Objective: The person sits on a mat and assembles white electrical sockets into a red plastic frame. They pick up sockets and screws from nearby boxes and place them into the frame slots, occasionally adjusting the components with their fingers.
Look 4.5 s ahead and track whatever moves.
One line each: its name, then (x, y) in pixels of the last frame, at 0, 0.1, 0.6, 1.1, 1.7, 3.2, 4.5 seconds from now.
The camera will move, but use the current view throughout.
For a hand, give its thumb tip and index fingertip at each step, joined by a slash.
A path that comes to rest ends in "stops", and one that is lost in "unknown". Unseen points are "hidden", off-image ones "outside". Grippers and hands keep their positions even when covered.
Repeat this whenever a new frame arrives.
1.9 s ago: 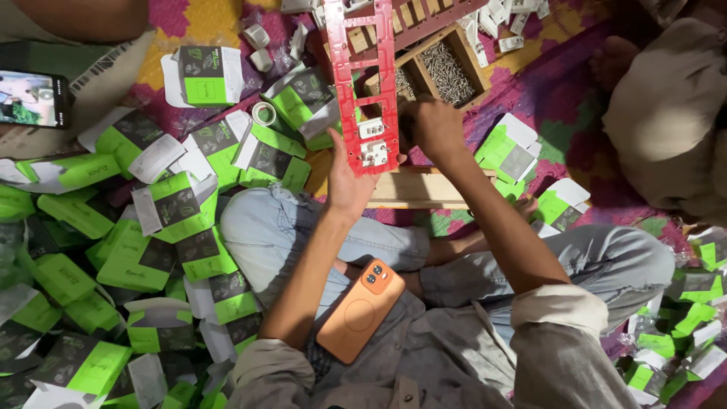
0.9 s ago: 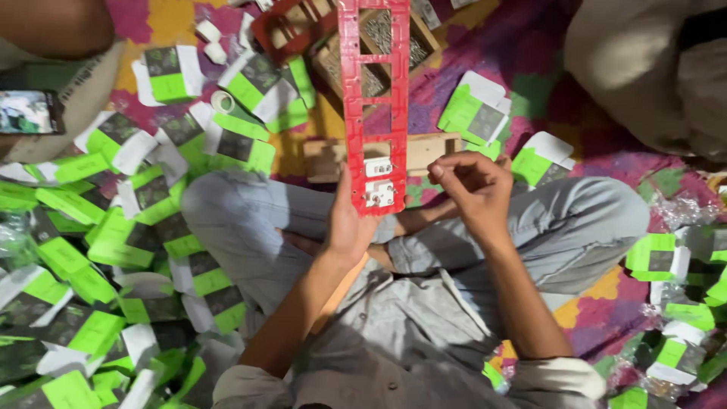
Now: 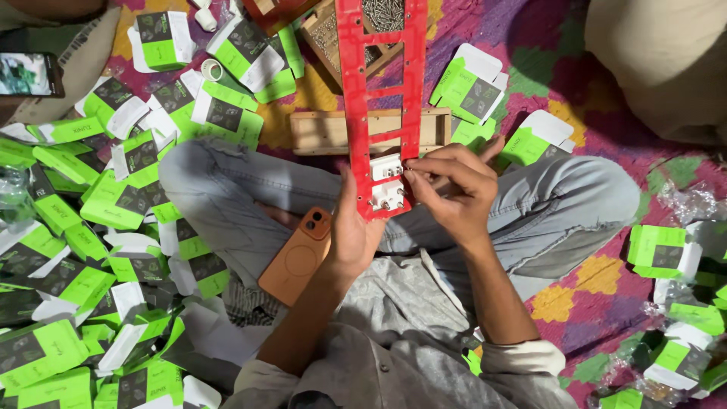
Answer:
red plastic frame with sockets: (383, 80) (382, 79) (384, 79) (353, 80) (364, 80) (376, 77) (260, 30)
left hand: (340, 170)/(386, 149) (339, 170)/(385, 150) (340, 168)/(388, 149) (321, 163)/(371, 135) (325, 163)/(376, 137) (335, 159)/(391, 142) (295, 86)/(283, 70)
right hand: (410, 174)/(415, 160) (411, 172)/(417, 159) (410, 173)/(422, 161) (392, 202)/(405, 172) (391, 205)/(410, 173) (392, 190)/(409, 151) (373, 49)/(372, 38)

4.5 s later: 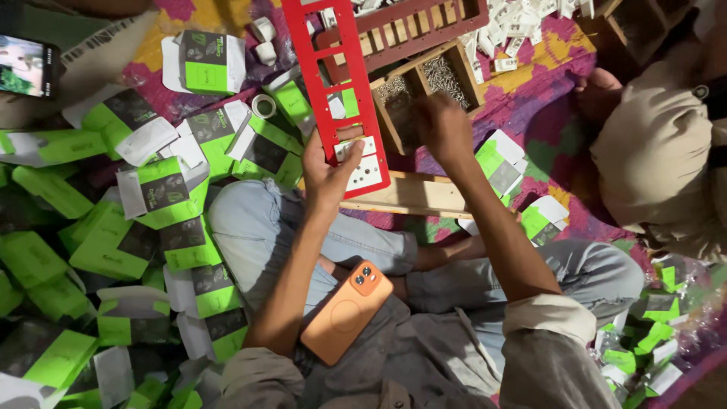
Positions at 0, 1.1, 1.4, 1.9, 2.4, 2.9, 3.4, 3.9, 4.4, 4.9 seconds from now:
red plastic frame with sockets: (337, 84) (346, 80) (350, 80) (363, 83) (375, 82) (374, 80) (385, 116) (381, 227) (352, 103) (370, 165)
left hand: (361, 144)/(349, 125) (370, 142)/(357, 124) (370, 142)/(357, 122) (378, 145)/(366, 126) (384, 149)/(374, 133) (386, 149)/(376, 127) (418, 240)/(428, 167) (425, 283)/(454, 231) (334, 84)/(353, 58) (336, 117)/(385, 113)
right hand: (419, 115)/(419, 105) (449, 99)/(451, 93) (472, 89)/(476, 95) (430, 153)/(430, 147) (392, 152)/(399, 150) (405, 140)/(401, 144) (451, 182)/(443, 175) (473, 225)/(460, 218) (445, 148)/(445, 136) (415, 115)/(407, 107)

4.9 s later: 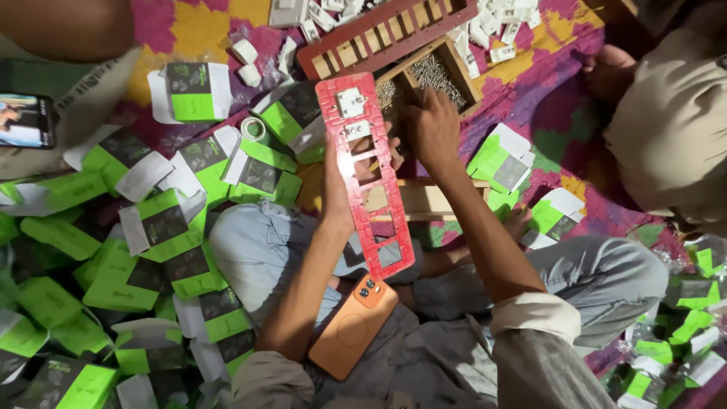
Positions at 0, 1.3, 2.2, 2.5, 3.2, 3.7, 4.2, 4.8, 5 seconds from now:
red plastic frame with sockets: (366, 176) (460, 279) (471, 288) (473, 290) (473, 291) (477, 294) (486, 301) (479, 299) (477, 298)
left hand: (326, 132)/(376, 122) (433, 240)/(469, 230) (440, 251)/(479, 243) (442, 253)/(476, 238) (441, 255)/(478, 243) (445, 260)/(481, 244) (451, 264)/(498, 253) (438, 260)/(490, 240) (437, 260)/(491, 242)
right hand: (410, 118)/(401, 110) (491, 239)/(497, 229) (489, 244)/(500, 238) (489, 245)/(505, 239) (496, 249)/(508, 242) (495, 252)/(512, 247) (499, 267)/(518, 248) (498, 283)/(516, 269) (488, 281)/(504, 267)

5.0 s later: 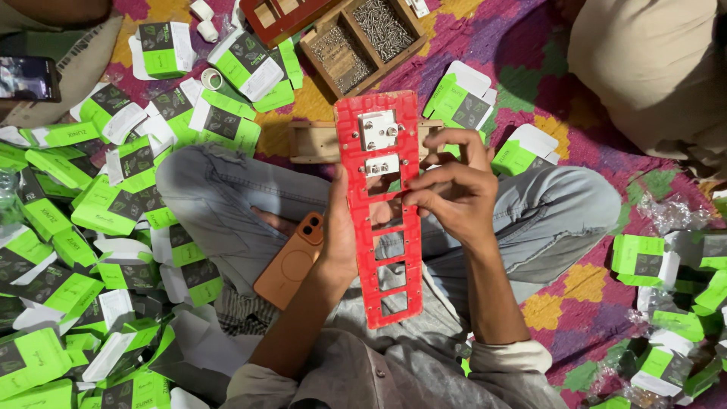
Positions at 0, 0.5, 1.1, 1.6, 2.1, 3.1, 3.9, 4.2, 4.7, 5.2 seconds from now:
red plastic frame with sockets: (384, 210) (384, 210) (386, 210) (386, 210) (385, 209) (308, 164) (308, 166) (307, 169) (319, 163) (317, 166)
left hand: (332, 165)/(403, 157) (329, 174)/(405, 161) (330, 177)/(403, 164) (333, 178)/(406, 169) (333, 179)/(401, 169) (375, 185)/(355, 121) (355, 160)/(339, 130) (357, 161)/(346, 131) (354, 122)/(353, 125) (359, 122)/(355, 135)
right hand: (398, 195)/(411, 178) (398, 210)/(414, 183) (400, 210)/(429, 184) (400, 215)/(427, 188) (398, 216)/(421, 184) (404, 160)/(405, 132) (387, 153)/(386, 133) (383, 155)/(384, 140) (417, 133)/(406, 130) (434, 39)/(437, 32)

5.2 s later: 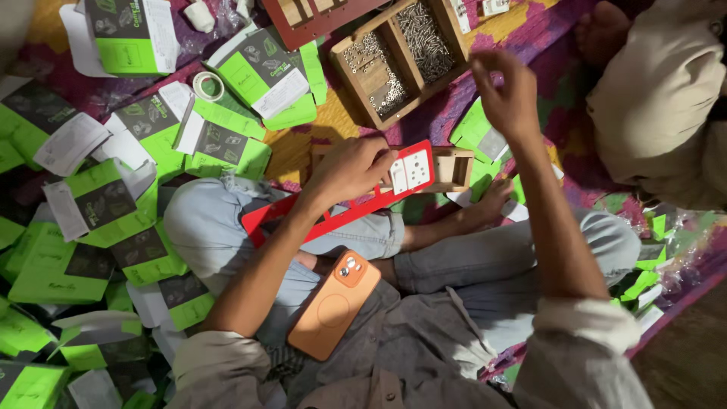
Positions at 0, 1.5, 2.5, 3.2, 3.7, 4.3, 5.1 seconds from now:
left hand: (394, 152)/(383, 161) (381, 122)/(380, 134) (385, 191)/(389, 163) (388, 196)/(392, 168) stops
right hand: (475, 64)/(476, 54) (409, 193)/(405, 193) (444, 61)/(441, 53) (430, 55)/(435, 52) (436, 58)/(434, 38) (431, 56)/(429, 57) (445, 123)/(444, 110)

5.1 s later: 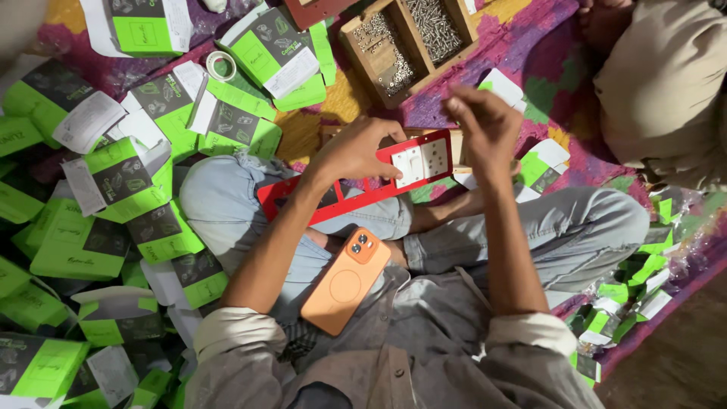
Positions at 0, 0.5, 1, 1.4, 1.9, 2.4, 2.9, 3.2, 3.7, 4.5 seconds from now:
left hand: (398, 176)/(400, 145) (395, 171)/(399, 139) (396, 169)/(398, 138) (395, 186)/(400, 140) (394, 179)/(392, 147) (391, 175)/(392, 149) (395, 178)/(396, 151) (394, 178)/(395, 153) (393, 177)/(395, 155) (395, 214)/(405, 151)
right hand: (453, 101)/(452, 89) (418, 162)/(417, 160) (403, 163)/(410, 152) (401, 164)/(413, 139) (400, 157)/(405, 148) (396, 165)/(397, 153) (399, 163)/(405, 151) (401, 162)/(404, 153) (402, 164)/(405, 157) (411, 152)/(420, 145)

